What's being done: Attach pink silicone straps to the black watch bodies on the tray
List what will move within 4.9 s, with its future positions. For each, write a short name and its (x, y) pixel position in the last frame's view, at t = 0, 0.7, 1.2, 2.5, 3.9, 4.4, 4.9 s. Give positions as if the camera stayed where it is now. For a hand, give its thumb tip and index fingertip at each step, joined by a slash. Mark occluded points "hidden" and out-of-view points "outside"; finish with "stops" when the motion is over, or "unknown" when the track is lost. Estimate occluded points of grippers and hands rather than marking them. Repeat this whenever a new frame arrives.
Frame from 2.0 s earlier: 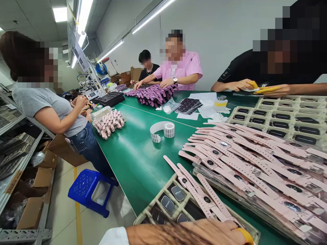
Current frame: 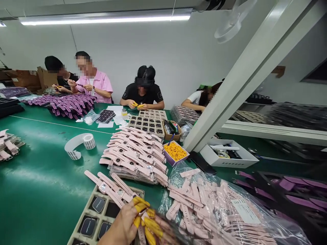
smartwatch with pink straps: (143, 212) (142, 211) (136, 202) (116, 206) stops
black watch body: (98, 204) (98, 204) (98, 204) (100, 201) (146, 212) (147, 210) (143, 208)
pink strap with holes: hidden hidden hidden (179, 223) (151, 232) (156, 236) (159, 237)
left hand: (140, 217)/(150, 206) (144, 225)/(149, 214) (121, 208)/(132, 198) (90, 209)/(97, 204) (143, 217)/(155, 205) (144, 218)/(154, 202) (147, 218)/(150, 206)

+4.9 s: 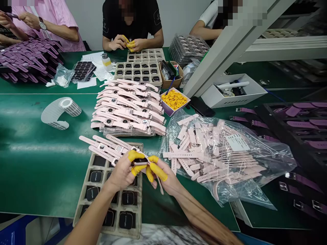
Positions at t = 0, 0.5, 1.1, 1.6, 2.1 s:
black watch body: (140, 161) (136, 154) (145, 163) (146, 163) (129, 161)
pink strap with holes: (157, 178) (145, 173) (147, 179) hidden hidden
pink strap with buckle: hidden (152, 162) (151, 166) (152, 166) (145, 167)
left hand: (145, 168)/(147, 157) (137, 157)/(139, 147) (144, 168)/(152, 154) (145, 170)/(153, 156) (123, 166)/(131, 152)
right hand: (149, 164)/(144, 168) (150, 164)/(149, 167) (150, 164)/(151, 170) (149, 164)/(152, 170) (146, 170)/(147, 174)

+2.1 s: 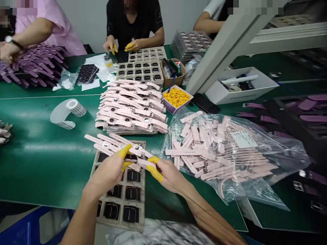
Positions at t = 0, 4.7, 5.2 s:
black watch body: (131, 158) (102, 160) (102, 160)
smartwatch with pink straps: (134, 176) (150, 160) (137, 157)
left hand: (125, 163)/(132, 149) (153, 166)/(156, 156) (130, 160)/(134, 154)

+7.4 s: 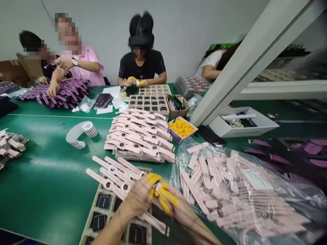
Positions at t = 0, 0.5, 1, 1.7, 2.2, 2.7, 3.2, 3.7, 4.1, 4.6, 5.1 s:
black watch body: (156, 185) (157, 184) (148, 180) (143, 171) (156, 185) (157, 186) (157, 186) (131, 193) (122, 206) (122, 204) hidden
black watch body: (104, 201) (104, 201) (104, 201) (104, 201) (104, 201) (104, 201) (104, 201) (104, 201) (104, 200) (104, 199) (121, 188)
pink strap with holes: (175, 198) (169, 198) (162, 192) (161, 199) (161, 203) (160, 206) (156, 205) hidden hidden hidden hidden
pink strap with buckle: hidden hidden hidden (167, 186) (162, 191) (163, 193) (165, 192) (146, 201) (137, 214) (136, 218) hidden
pink strap with buckle: hidden hidden hidden hidden hidden hidden hidden hidden hidden (191, 182) (181, 179)
left hand: (151, 189)/(162, 178) (155, 188)/(162, 179) (151, 180)/(149, 175) (147, 172)/(146, 167) (155, 187)/(164, 176) (158, 190)/(166, 178) (158, 195)/(165, 177) (115, 193)/(121, 197) (101, 198)/(108, 203) (97, 206)/(98, 211) (130, 192)/(132, 181)

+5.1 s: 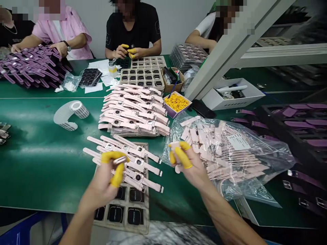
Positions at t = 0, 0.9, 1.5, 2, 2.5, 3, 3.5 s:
black watch body: (120, 161) (149, 154) (148, 156) (145, 155) (130, 144) (150, 158) (152, 156)
pink strap with buckle: (175, 147) (155, 160) (155, 163) (157, 165) (149, 162) (155, 176) hidden
pink strap with holes: (178, 163) hidden hidden hidden (160, 154) (155, 162) (155, 161)
left hand: (128, 163)/(129, 153) (147, 160)/(155, 148) (147, 162)/(155, 151) (147, 161)/(151, 151) (135, 146)/(133, 140) (147, 160)/(156, 150) (150, 161)/(159, 150)
right hand: (174, 150)/(169, 151) (153, 157)/(152, 163) (152, 157)/(151, 165) (153, 157)/(149, 163) (156, 156)/(155, 160) (153, 160)/(153, 167) (155, 157)/(156, 165)

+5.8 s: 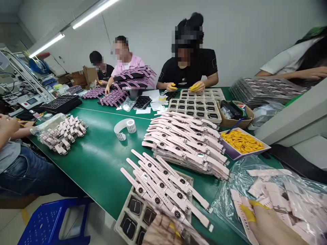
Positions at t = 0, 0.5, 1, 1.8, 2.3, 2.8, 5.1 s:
black watch body: hidden (195, 189) (201, 196) (195, 189) (196, 185) (205, 191) (186, 229)
pink strap with holes: hidden (204, 201) (209, 208) (220, 222) (205, 214) (202, 213) hidden
pink strap with buckle: hidden hidden hidden hidden (211, 196) (214, 197) outside
left hand: (179, 241)/(181, 235) (195, 192)/(202, 183) (195, 197)/(206, 191) (201, 194)/(201, 190) (195, 189)/(199, 181) (195, 196)/(210, 185) unknown

